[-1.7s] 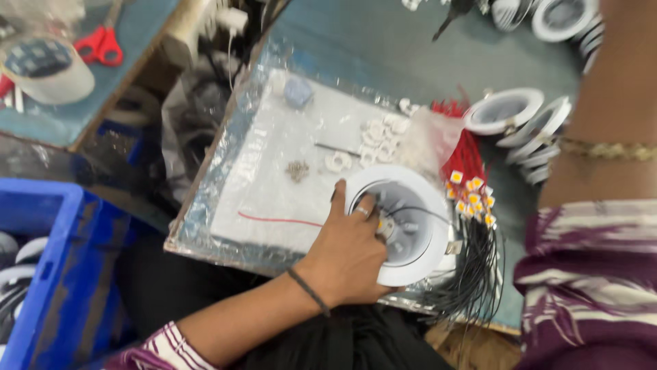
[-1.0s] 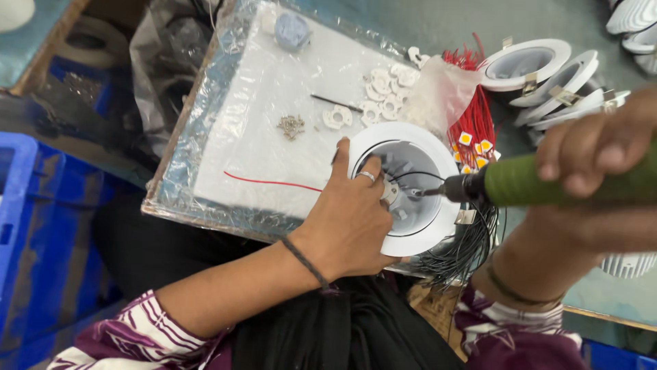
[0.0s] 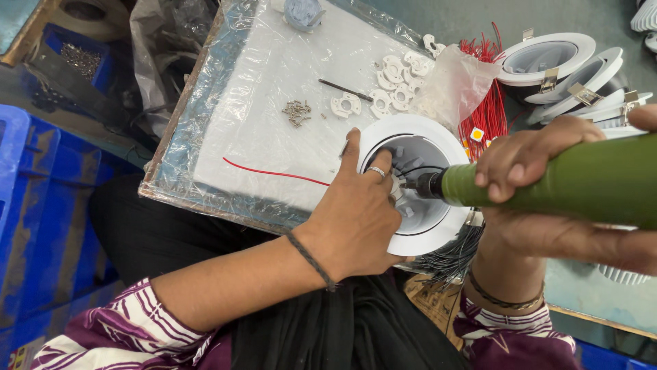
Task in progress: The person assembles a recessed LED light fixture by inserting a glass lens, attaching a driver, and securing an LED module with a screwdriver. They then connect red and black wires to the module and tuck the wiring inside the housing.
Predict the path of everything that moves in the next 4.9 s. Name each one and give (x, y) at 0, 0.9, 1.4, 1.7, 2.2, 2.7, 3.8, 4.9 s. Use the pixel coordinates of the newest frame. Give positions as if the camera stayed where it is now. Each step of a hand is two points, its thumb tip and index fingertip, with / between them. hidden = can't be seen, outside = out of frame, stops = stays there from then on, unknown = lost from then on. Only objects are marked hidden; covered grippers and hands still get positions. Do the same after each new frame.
green electric screwdriver: (549, 179) (557, 155) (556, 153) (554, 161) (576, 199) (570, 184) outside (574, 188)
left hand: (406, 261)/(375, 217) (411, 252)/(376, 212) (414, 254)/(374, 213) (414, 250)/(375, 207) (405, 263)/(387, 198) (408, 155)/(488, 137) (422, 140)/(429, 137) (394, 220)/(377, 207)
right hand: outside/(543, 163) outside/(569, 92) (656, 236)/(527, 114) (639, 220)/(515, 135) outside (656, 182)/(612, 180) outside/(632, 92) outside

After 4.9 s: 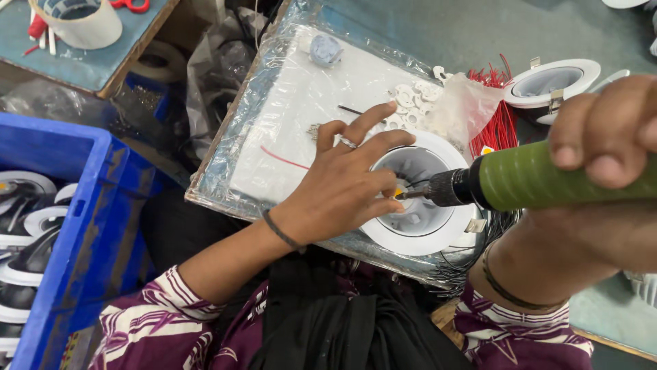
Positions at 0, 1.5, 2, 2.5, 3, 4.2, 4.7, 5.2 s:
white round light fixture housing: (417, 193) (417, 193) (409, 191) (409, 197) (406, 193) (396, 208) (398, 196) (403, 195)
green electric screwdriver: (549, 175) (517, 123) (513, 121) (491, 120) (486, 118) hidden hidden hidden
left hand: (396, 215)/(380, 202) (391, 185)/(409, 165) (387, 151)/(404, 122) (390, 156)/(401, 136) (385, 155)/(391, 137) (360, 193)/(384, 159) (367, 173)/(368, 141) (370, 174)/(374, 144)
right hand: outside/(624, 152) (586, 158)/(538, 71) (603, 155)/(535, 67) (534, 160)/(488, 76) (493, 167)/(460, 81) (480, 202)/(476, 206) (481, 190)/(482, 195) (467, 220)/(482, 212)

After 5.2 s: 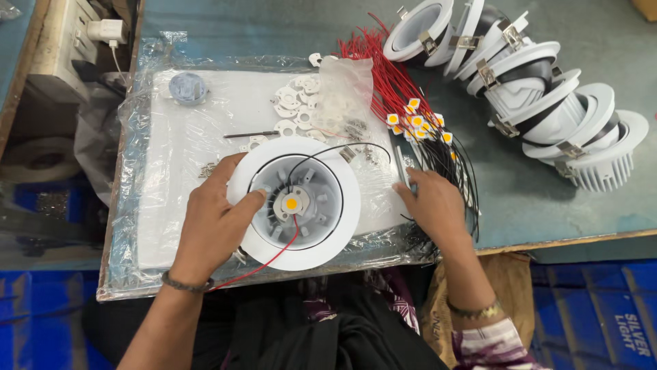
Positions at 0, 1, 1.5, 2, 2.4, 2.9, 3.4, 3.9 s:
white round light fixture housing: (294, 203) (276, 182) (276, 184) (276, 187) (279, 188) (314, 189) (330, 182) (343, 173)
thin white sleeve tube: (400, 166) (337, 214) (336, 210) (340, 216) (344, 221) hidden hidden hidden
left hand: (260, 194)/(255, 161) (239, 182)/(239, 154) (239, 185)/(238, 155) (238, 187)/(238, 157) (243, 186)/(243, 157) (268, 185)/(256, 148) (273, 181)/(261, 143) (274, 176)/(257, 136)
right hand: (398, 186)/(410, 171) (345, 221)/(344, 210) (346, 219)/(341, 206) (334, 216)/(340, 218) (336, 222)/(340, 210) (354, 222)/(354, 211) (364, 221)/(371, 203) (371, 216)/(375, 188)

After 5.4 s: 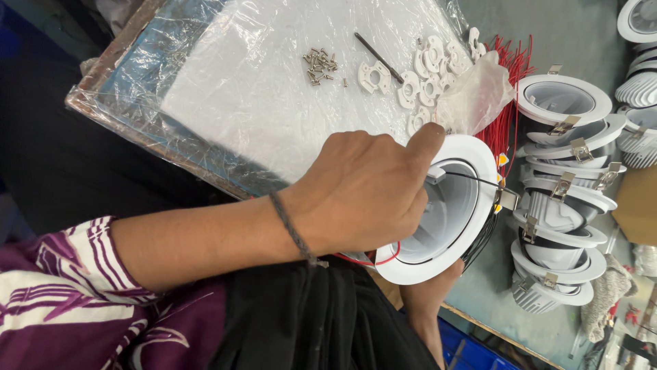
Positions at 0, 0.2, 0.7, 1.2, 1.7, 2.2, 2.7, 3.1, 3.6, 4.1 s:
white round light fixture housing: (437, 210) (438, 210) (436, 207) (438, 206) (437, 206) (435, 206) (429, 207) (424, 208) (419, 207) (418, 217)
left hand: (410, 184)/(417, 144) (410, 185)/(416, 140) (410, 182)/(412, 141) (408, 181)/(411, 145) (408, 182)/(410, 142) (408, 182)/(409, 141) (401, 181)/(403, 140) (398, 185)/(403, 139) (390, 187)/(404, 129) (392, 187)/(400, 135)
right hand: (402, 239)/(417, 229) (404, 233)/(414, 222) (397, 241)/(412, 232) (407, 237)/(416, 227) (401, 239)/(412, 230) (402, 246)/(415, 238) (397, 238)/(411, 240) (393, 240)/(403, 244) (388, 242)/(395, 244) (408, 245)/(417, 233)

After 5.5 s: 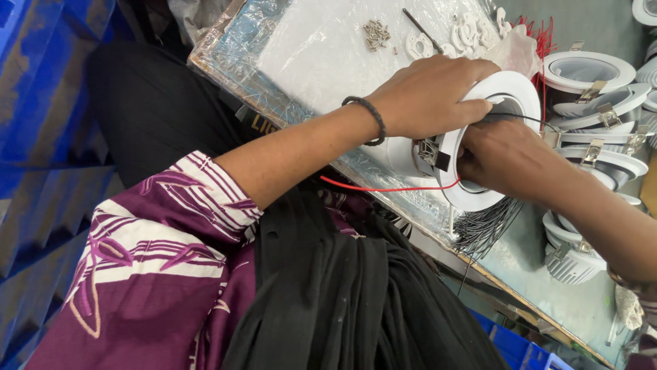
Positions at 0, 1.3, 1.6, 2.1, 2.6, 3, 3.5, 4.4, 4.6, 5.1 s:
white round light fixture housing: (483, 139) (478, 135) (477, 136) (489, 128) (483, 149) (487, 151) (480, 152) (474, 153) (475, 153) (481, 151)
left hand: (484, 106)/(491, 71) (488, 103)/(496, 73) (482, 106)/(494, 72) (472, 109)/(481, 71) (470, 173)/(463, 167) (447, 163)/(450, 160) (441, 162)/(443, 157) (439, 164)/(438, 160) (437, 162)/(437, 158) (438, 159)/(440, 155)
right hand: (462, 163)/(470, 155) (471, 163)/(483, 156) (470, 164)/(494, 163) (592, 142)/(576, 134) (500, 172)/(522, 147) (499, 174)/(519, 144) (492, 172)/(516, 147) (485, 172)/(512, 147) (489, 172)/(513, 149) (495, 176)/(516, 152)

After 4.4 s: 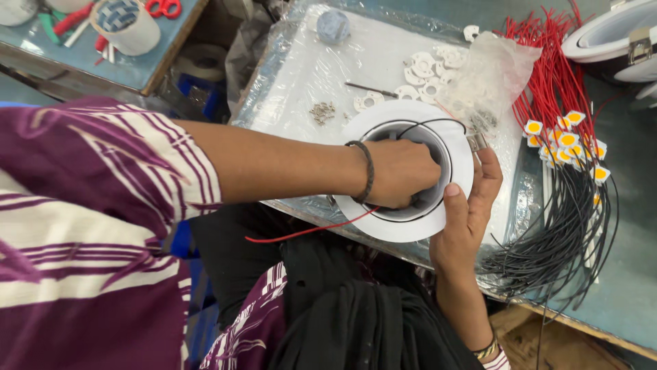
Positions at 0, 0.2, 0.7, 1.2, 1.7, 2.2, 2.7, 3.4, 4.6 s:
white round light fixture housing: (402, 172) (402, 171) (407, 168) (407, 178) (372, 154) (342, 147) (318, 132) (332, 190) (349, 193)
thin white sleeve tube: hidden hidden hidden hidden hidden (413, 180) (442, 165) hidden hidden
clear tape roll: hidden hidden hidden hidden hidden hidden (407, 154) (411, 137) (411, 137)
left hand: (405, 193)/(406, 189) (403, 191)/(406, 188) (404, 188)/(408, 183) (435, 161)/(432, 147) (348, 126)/(377, 91) (319, 127)/(341, 84) (285, 119)/(296, 66) (300, 179)/(303, 140) (285, 166)/(291, 129)
right hand: (449, 187)/(485, 147) (451, 186)/(485, 149) (458, 188)/(490, 152) (450, 226)/(456, 216) (459, 219)/(459, 192) (354, 212)/(386, 152) (392, 184)/(444, 135) (387, 205)/(383, 192) (416, 211)/(421, 188)

